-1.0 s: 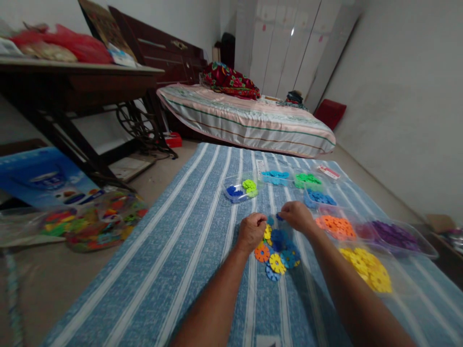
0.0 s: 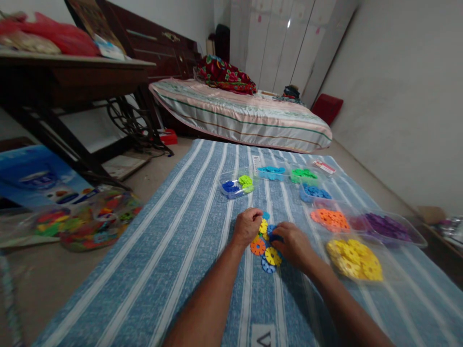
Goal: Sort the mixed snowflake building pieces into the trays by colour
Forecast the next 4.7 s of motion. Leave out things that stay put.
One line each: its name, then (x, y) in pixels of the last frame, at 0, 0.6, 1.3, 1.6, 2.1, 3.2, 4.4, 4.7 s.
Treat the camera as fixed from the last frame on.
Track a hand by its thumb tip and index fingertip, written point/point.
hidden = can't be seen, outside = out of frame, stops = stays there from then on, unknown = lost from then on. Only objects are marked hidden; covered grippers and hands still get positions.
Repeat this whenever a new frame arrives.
dark blue snowflake piece: (273, 237) (251, 188) hidden hidden hidden hidden hidden hidden
right hand: (275, 241)/(272, 241) (257, 188)/(256, 189) (281, 233)/(279, 230) (277, 238)/(276, 232) (279, 236)/(276, 236) (287, 243)/(289, 246) (270, 234)/(272, 230) (271, 234)/(272, 229)

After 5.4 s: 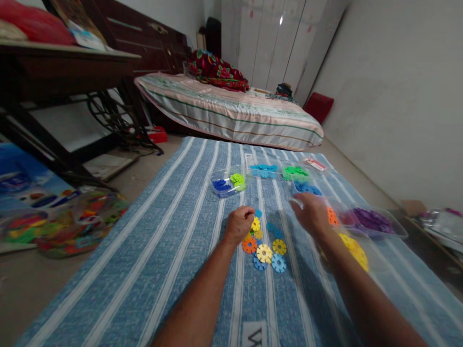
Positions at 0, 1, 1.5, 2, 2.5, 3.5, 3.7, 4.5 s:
light blue snowflake piece: (271, 227) (271, 224) (268, 225) (262, 208) hidden hidden hidden hidden
right hand: (293, 202)/(292, 199) (268, 227)/(269, 226) (268, 229)/(269, 231) (266, 204)/(268, 208) (267, 204)/(266, 205) (261, 212)/(261, 218) (262, 210)/(265, 217) (267, 213)/(265, 220)

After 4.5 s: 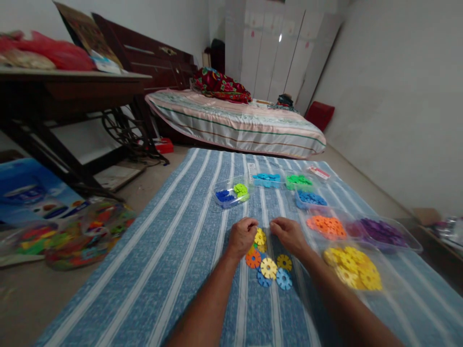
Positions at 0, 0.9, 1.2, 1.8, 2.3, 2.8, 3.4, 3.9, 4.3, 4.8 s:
large yellow snowflake piece: hidden hidden hidden hidden hidden hidden (237, 253) (237, 253) (234, 251) (229, 248)
green snowflake piece: (255, 246) hidden hidden (246, 239) (247, 242) (257, 248) hidden hidden hidden hidden
left hand: (254, 227)/(260, 226) (256, 236)/(259, 228) (250, 240)/(256, 230) (247, 240)/(247, 235) (249, 243)/(247, 239) (254, 238)/(255, 241) (242, 231)/(243, 230) (240, 245)/(237, 245) (238, 250)/(238, 244) (234, 241)/(228, 246)
right hand: (271, 224)/(269, 231) (271, 244)/(268, 244) (271, 243)/(268, 244) (266, 243)/(264, 246) (263, 245)/(260, 247) (261, 245)/(259, 251) (290, 204)/(288, 204) (285, 238)/(281, 242) (286, 236)/(282, 240) (287, 234)/(282, 237)

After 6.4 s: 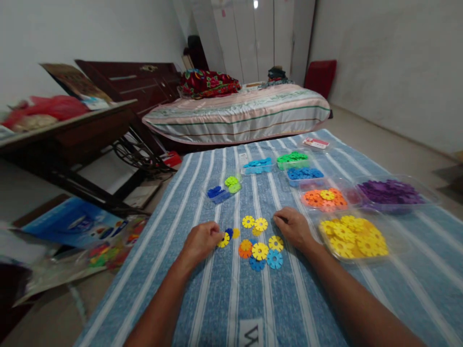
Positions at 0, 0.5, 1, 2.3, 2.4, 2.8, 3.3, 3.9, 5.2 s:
large yellow snowflake piece: (260, 251) (260, 251) (260, 251) (260, 240) (271, 229) (324, 194) (324, 194) (324, 194) hidden
large yellow snowflake piece: (223, 239) (223, 241) (286, 197) (317, 194) (317, 194) (317, 194) (317, 194) (317, 194) hidden
left hand: (226, 234)/(222, 237) (225, 242)/(218, 248) (281, 206)/(278, 204) (262, 235)/(259, 238) (274, 223)/(270, 226) (263, 208)/(263, 210) (247, 254)/(243, 249) (242, 253)/(241, 238) (315, 193)/(318, 191)
right hand: (276, 217)/(273, 221) (277, 218)/(273, 222) (276, 217)/(272, 220) (276, 217)/(273, 221) (276, 217)/(273, 220) (276, 217)/(274, 221) (277, 218)/(274, 222) (276, 216)/(272, 220) (273, 213)/(270, 212)

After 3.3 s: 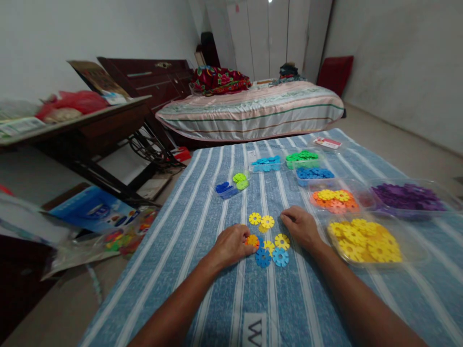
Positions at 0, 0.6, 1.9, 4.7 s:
left hand: (252, 249)/(248, 244) (247, 247)/(247, 233) (324, 193)/(327, 191) (335, 189)/(334, 190)
right hand: (283, 216)/(280, 220) (282, 214)/(278, 218) (280, 210)/(276, 210) unknown

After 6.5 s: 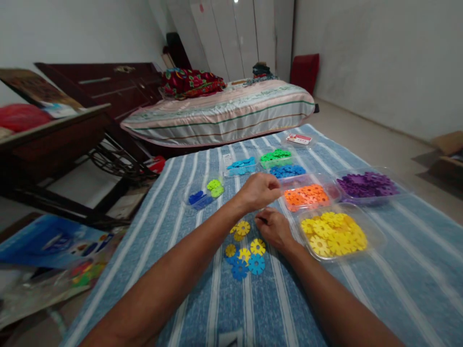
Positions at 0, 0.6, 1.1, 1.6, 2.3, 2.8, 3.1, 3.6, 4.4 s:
dark blue snowflake piece: (209, 243) (209, 243) (209, 243) (208, 245) (208, 248) (195, 197) hidden hidden hidden

